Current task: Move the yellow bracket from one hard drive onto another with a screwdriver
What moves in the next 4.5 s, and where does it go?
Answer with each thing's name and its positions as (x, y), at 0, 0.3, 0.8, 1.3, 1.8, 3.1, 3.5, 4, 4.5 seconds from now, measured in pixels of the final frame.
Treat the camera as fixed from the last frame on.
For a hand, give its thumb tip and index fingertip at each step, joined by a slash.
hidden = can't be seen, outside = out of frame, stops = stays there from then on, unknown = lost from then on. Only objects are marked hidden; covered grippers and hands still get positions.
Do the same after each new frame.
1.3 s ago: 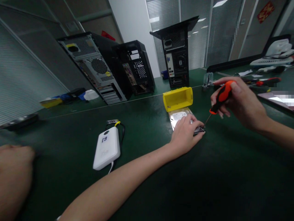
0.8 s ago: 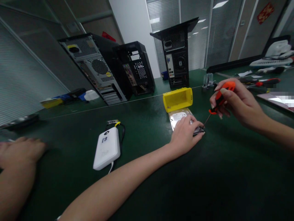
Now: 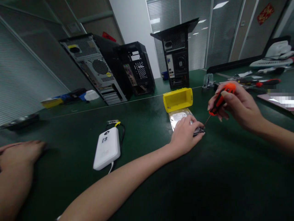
orange and black screwdriver: (216, 107) (216, 107) (216, 107) (218, 107) (216, 107) (215, 107) (214, 105) stops
right hand: (223, 96)/(217, 94) (219, 103)/(221, 83) (226, 94)/(219, 85) (224, 95)/(222, 85) (230, 90)/(219, 80) (227, 91)/(214, 87) (217, 97)/(214, 89) (210, 97)/(209, 86) (211, 95)/(209, 86)

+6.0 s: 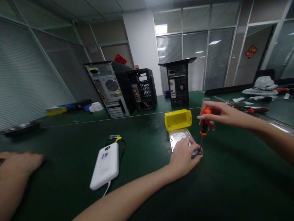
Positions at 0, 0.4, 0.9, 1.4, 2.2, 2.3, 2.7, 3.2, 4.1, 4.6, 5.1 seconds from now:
orange and black screwdriver: (204, 129) (203, 128) (212, 128) (210, 127) (206, 127) (206, 126) (209, 127) (205, 126) (203, 126) stops
right hand: (203, 120)/(202, 119) (206, 128)/(197, 124) (211, 125)/(212, 127) (213, 128)/(208, 121) (203, 127)/(207, 124) (202, 126)/(207, 124) (212, 129)/(207, 120) (203, 126)/(202, 121) (198, 125)/(199, 123) (196, 123)/(197, 121) (195, 122)/(198, 122)

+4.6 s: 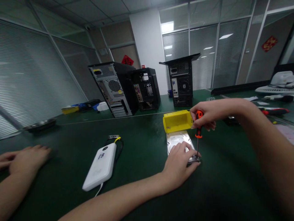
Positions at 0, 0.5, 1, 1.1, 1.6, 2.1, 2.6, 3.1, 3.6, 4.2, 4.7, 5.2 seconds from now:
right hand: (193, 129)/(195, 125) (191, 127)/(196, 126) (202, 133)/(197, 124) (202, 132)/(196, 125) (197, 130)/(197, 127) (193, 125)/(206, 126) (203, 135)/(191, 120) (200, 133)/(194, 130) (190, 126)/(197, 127) (193, 127)/(194, 119) (186, 129)/(192, 124) (192, 132)/(189, 125)

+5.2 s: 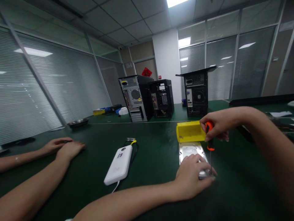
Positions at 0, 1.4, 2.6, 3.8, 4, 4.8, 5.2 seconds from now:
orange and black screwdriver: (210, 144) (199, 123) (196, 128) (207, 125) stops
left hand: (215, 181)/(215, 175) (215, 179)/(217, 173) (214, 179)/(217, 173) (211, 163)/(207, 163) (209, 161)/(206, 162) (209, 159)/(207, 160) (210, 162)/(208, 161)
right hand: (208, 141)/(205, 135) (202, 124)/(198, 122) (199, 130)/(195, 127) (204, 113)/(203, 115) stops

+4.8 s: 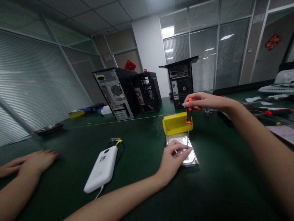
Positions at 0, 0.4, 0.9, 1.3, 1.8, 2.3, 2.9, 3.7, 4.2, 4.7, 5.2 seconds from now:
orange and black screwdriver: (189, 118) (190, 118) (190, 118) (190, 122) (186, 125) (193, 118) (189, 119) (189, 117) (189, 117) (189, 119) (189, 120)
left hand: (192, 151)/(191, 152) (193, 154)/(192, 152) (190, 150)/(187, 150) (185, 145)/(183, 145) (176, 139)/(181, 144) (188, 138)/(187, 136) (192, 141)/(192, 140) (190, 141)/(191, 141) (191, 141)/(191, 141) (191, 141)/(192, 141) (191, 139)/(191, 141)
right hand: (185, 107)/(185, 109) (186, 105)/(185, 107) (187, 105)/(185, 106) (186, 113)/(186, 113) (184, 117)/(184, 116) (187, 110)/(189, 109) (185, 113)/(187, 111) (184, 109)/(186, 108) (184, 109)/(187, 108) (184, 113)/(187, 111) (184, 114)/(187, 112)

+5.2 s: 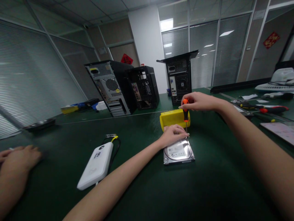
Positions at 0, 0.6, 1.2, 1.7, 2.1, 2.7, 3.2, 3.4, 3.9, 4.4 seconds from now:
right hand: (181, 111)/(184, 108) (181, 110)/(184, 109) (180, 110)/(183, 109) (180, 112)/(186, 108) (180, 112)/(186, 108) (180, 113)/(185, 109) (179, 113)/(183, 109) (179, 113)/(182, 110) (180, 113)/(177, 107) (179, 113)/(181, 111)

